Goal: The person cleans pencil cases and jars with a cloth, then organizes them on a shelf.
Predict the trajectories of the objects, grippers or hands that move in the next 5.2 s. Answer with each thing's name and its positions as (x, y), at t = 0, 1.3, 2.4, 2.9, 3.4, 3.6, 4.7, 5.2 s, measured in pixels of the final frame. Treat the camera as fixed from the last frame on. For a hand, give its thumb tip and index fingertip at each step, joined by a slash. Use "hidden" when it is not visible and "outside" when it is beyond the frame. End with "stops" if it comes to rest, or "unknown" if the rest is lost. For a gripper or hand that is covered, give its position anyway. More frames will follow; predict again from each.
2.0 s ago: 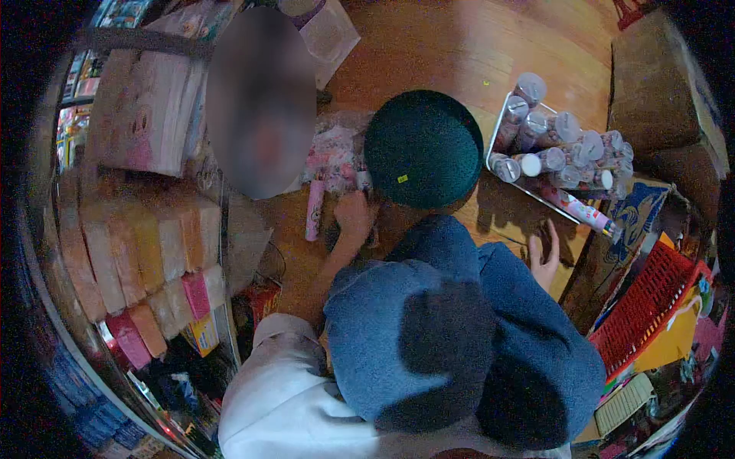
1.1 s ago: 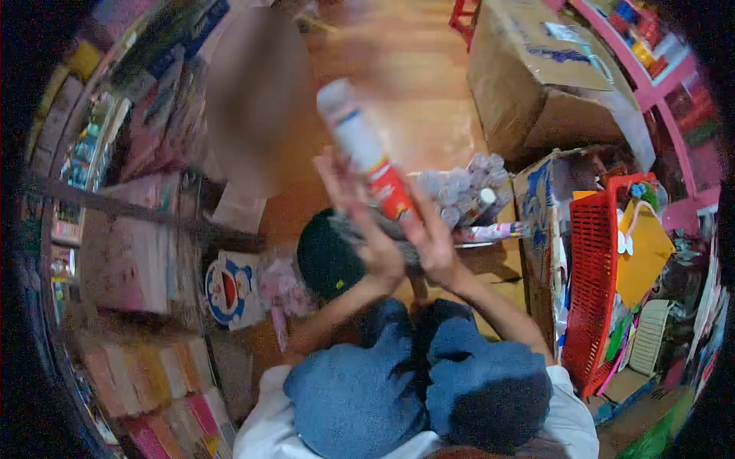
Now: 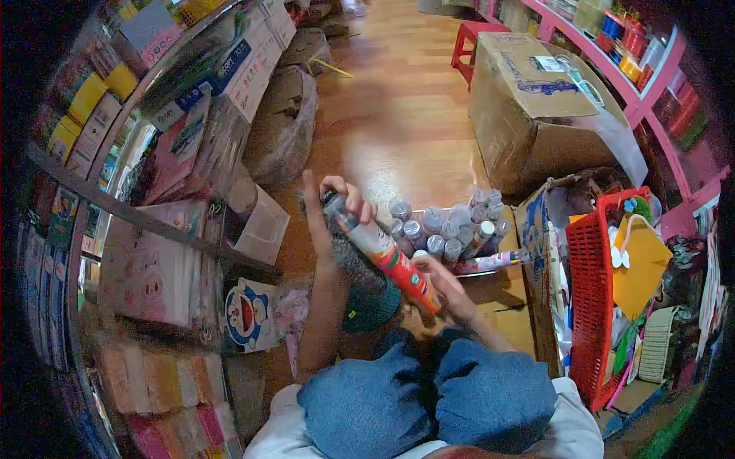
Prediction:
red and white pencil tube: (381, 252) (408, 195) (511, 259) (504, 242) (488, 250) (474, 250) (450, 229) (445, 233)
grey cleaning cloth: (354, 262) (404, 266) (415, 312) (418, 313) (407, 308) (413, 303) (434, 263) (429, 265)
left hand: (290, 184)/(335, 182) (434, 242)/(436, 229) (441, 310)/(435, 301) (443, 309)/(437, 300) (425, 296)/(416, 293) (431, 287)/(422, 284) (430, 269)/(420, 233) (429, 271)/(415, 234)
right hand: (431, 272)/(409, 262) (428, 272)/(427, 253) (514, 260)/(527, 250) (520, 235)/(538, 218) (513, 250)/(524, 227) (494, 256)/(498, 227) (458, 244)/(463, 216) (493, 264)/(506, 251)

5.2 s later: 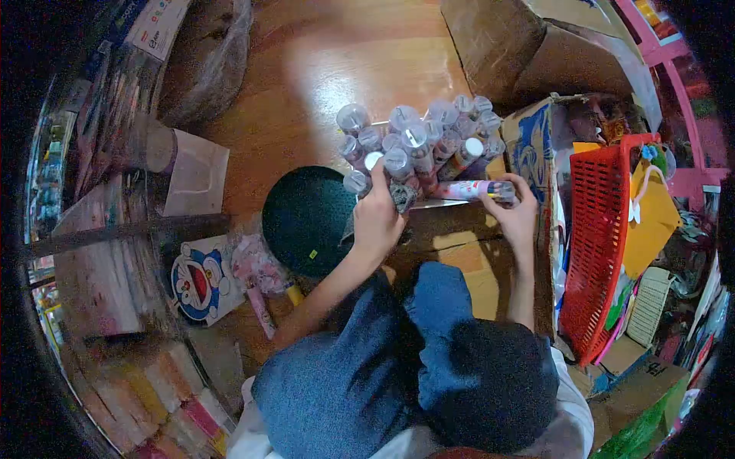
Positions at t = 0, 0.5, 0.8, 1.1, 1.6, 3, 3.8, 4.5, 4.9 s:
red and white pencil tube: (420, 156) (420, 156) (428, 170) (416, 162) stops
pink cartoon pencil tube: (261, 311) (261, 311) (261, 311) (261, 311) hidden (328, 187) (386, 208) (414, 238) (344, 191)
grey cleaning cloth: (399, 199) (409, 200) (415, 210) (408, 222) (258, 307) (324, 227) (339, 223) (359, 270) (361, 244)
white and pink patterned pencil tube: (472, 190) (468, 176) (456, 175) (466, 176) (473, 167) stops
left hand: (399, 206)/(376, 158) (408, 199)/(399, 144) (404, 208)/(411, 154) (410, 213)/(390, 167) (265, 294)/(250, 288) (251, 177)/(304, 121) (343, 190)/(365, 201) (395, 194)/(421, 249) (292, 219)/(353, 181)
right hand: (483, 195)/(498, 178) (465, 185)/(474, 156) (449, 184)/(465, 159) (462, 182)/(485, 161) (480, 188)/(501, 183) (382, 238)/(377, 200) (392, 236)/(407, 187) (426, 242)/(419, 189) (381, 242)/(388, 179)

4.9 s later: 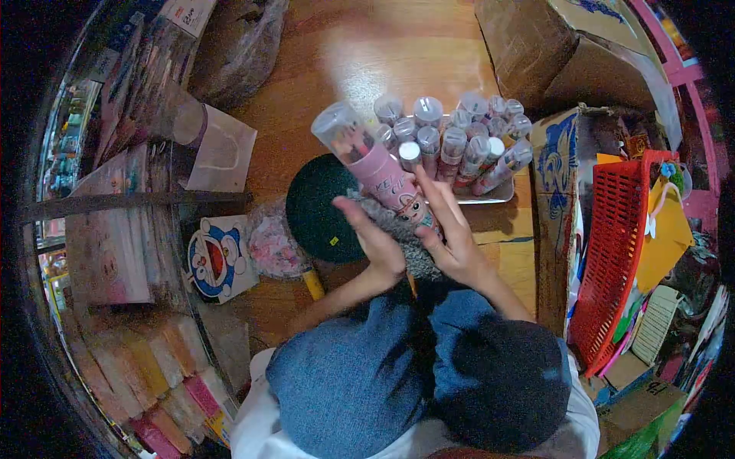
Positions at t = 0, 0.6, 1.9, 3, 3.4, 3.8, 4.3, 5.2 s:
pink cartoon pencil tube: (381, 176) (380, 235) (488, 168) (434, 161) stops
grey cleaning cloth: (393, 229) (322, 225) (354, 236) (363, 239) (343, 255) (297, 288) (371, 73) (398, 86)
left hand: (328, 198)/(389, 168) (339, 204)/(424, 197) (324, 177)/(361, 181) (339, 184)/(372, 188) (312, 193)/(342, 200) (312, 275)/(298, 275) (475, 105)/(476, 73) (428, 23)/(418, 8)
right hand: (414, 228)/(426, 167) (423, 255)/(399, 229) (471, 189)/(492, 177) (430, 185)/(448, 170) (439, 199)/(452, 190) (508, 171)/(531, 156) (504, 172)/(525, 152) (501, 155)/(534, 120)

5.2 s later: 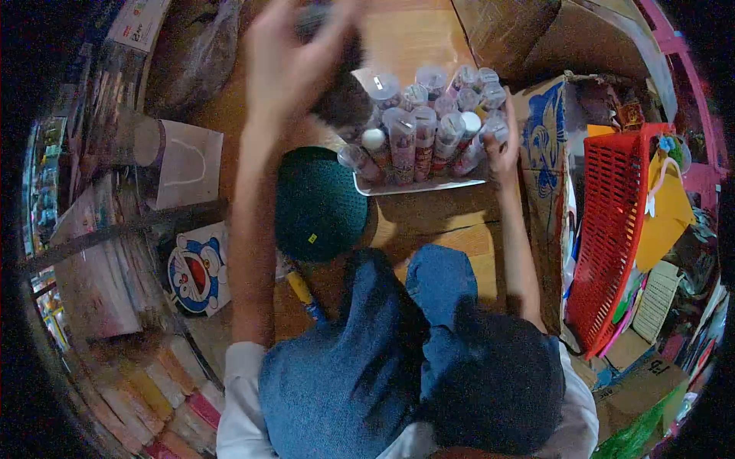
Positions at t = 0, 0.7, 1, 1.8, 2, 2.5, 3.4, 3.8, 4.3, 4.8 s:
yellow and blue pencil tube: (303, 291) (303, 289) (285, 292) (318, 192) (319, 188) (320, 209) (306, 186) (317, 199) (432, 242) (500, 173)
grey cleaning cloth: (336, 75) (295, 311) (280, 301) (318, 236) (336, 229) (286, 222) (296, 236) (311, 272) (385, 266) (383, 248)
left hand: outside (302, 291)/(286, 290) (287, 288)/(271, 290) (246, 193)/(299, 146) (276, 200)/(311, 155) (232, 176)/(297, 131) (236, 193)/(298, 157) (263, 227)/(360, 196) (420, 288)/(411, 254) (413, 263)/(401, 248)
right hand: (478, 135)/(514, 92) (533, 167)/(544, 119) (532, 240)/(551, 171) (364, 245)/(355, 207) (354, 241)/(353, 194) (380, 224)/(347, 265) (362, 271)/(358, 233) (397, 234)/(360, 257) (422, 256)/(423, 220) (493, 167)/(509, 163)

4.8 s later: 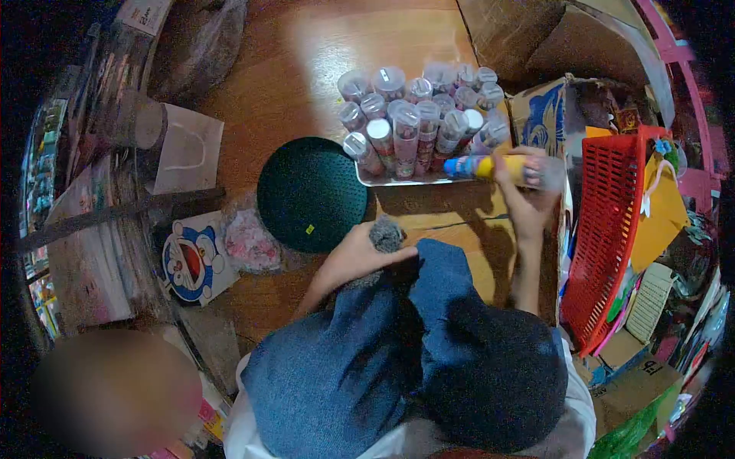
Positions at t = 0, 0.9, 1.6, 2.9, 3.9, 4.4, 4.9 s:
yellow and blue pencil tube: (501, 169) (473, 143) (474, 142) (474, 142) (493, 168) (427, 181) (439, 169)
grey cleaning cloth: (384, 239) (387, 237) (291, 216) (303, 157) (410, 219) (369, 259) (373, 248)
left hand: (413, 254)/(401, 239) (413, 250)/(401, 232) (304, 212)/(279, 205) (320, 155)/(307, 152) (452, 246)/(453, 195) (387, 228)/(430, 222) (390, 206)/(415, 219)
right hand: (496, 160)/(511, 158) (473, 133)/(509, 108) (527, 161)/(554, 137) (501, 133)/(494, 123) (501, 112)/(519, 89) (471, 131)/(462, 86) (451, 126)/(467, 97)

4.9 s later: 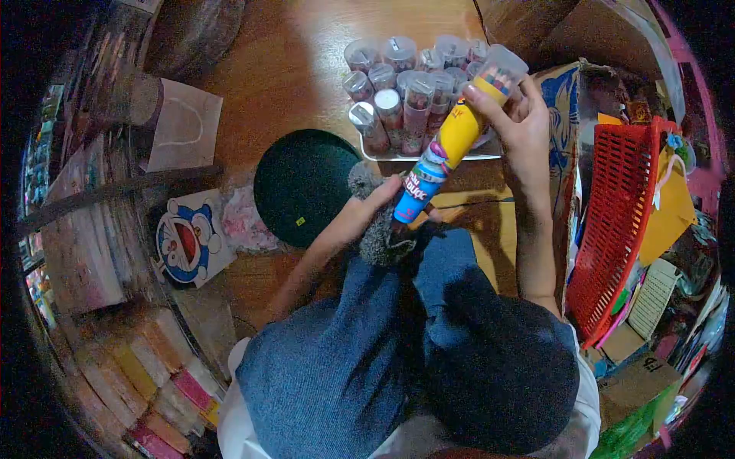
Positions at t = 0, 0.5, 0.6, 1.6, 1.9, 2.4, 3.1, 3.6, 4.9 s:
yellow and blue pencil tube: (454, 140) (440, 139) (446, 136) (482, 148) (482, 147) (480, 149) (445, 167) (440, 162) (518, 131)
grey cleaning cloth: (379, 224) (372, 248) (370, 240) (301, 227) (297, 219) (297, 221) (353, 199) (397, 161) (351, 189)
small yellow price sticker: (300, 220) (300, 220) (300, 220) hidden hidden hidden (407, 209) (443, 178) (499, 135)
left hand: (398, 179)/(425, 195) (362, 182)/(401, 230) (376, 185)/(409, 222) (290, 228)/(290, 224) (290, 229)/(289, 224) (300, 225)/(291, 226) (393, 217)/(384, 205) (424, 189)/(419, 149) (342, 132)/(369, 132)
right hand: (468, 94)/(484, 67) (474, 110)/(466, 82) (477, 103)/(471, 79) (502, 124)/(518, 97) (500, 126)/(516, 97) (497, 127)/(510, 99) (443, 137)/(438, 107) (432, 134)/(424, 104) (511, 144)/(540, 111)

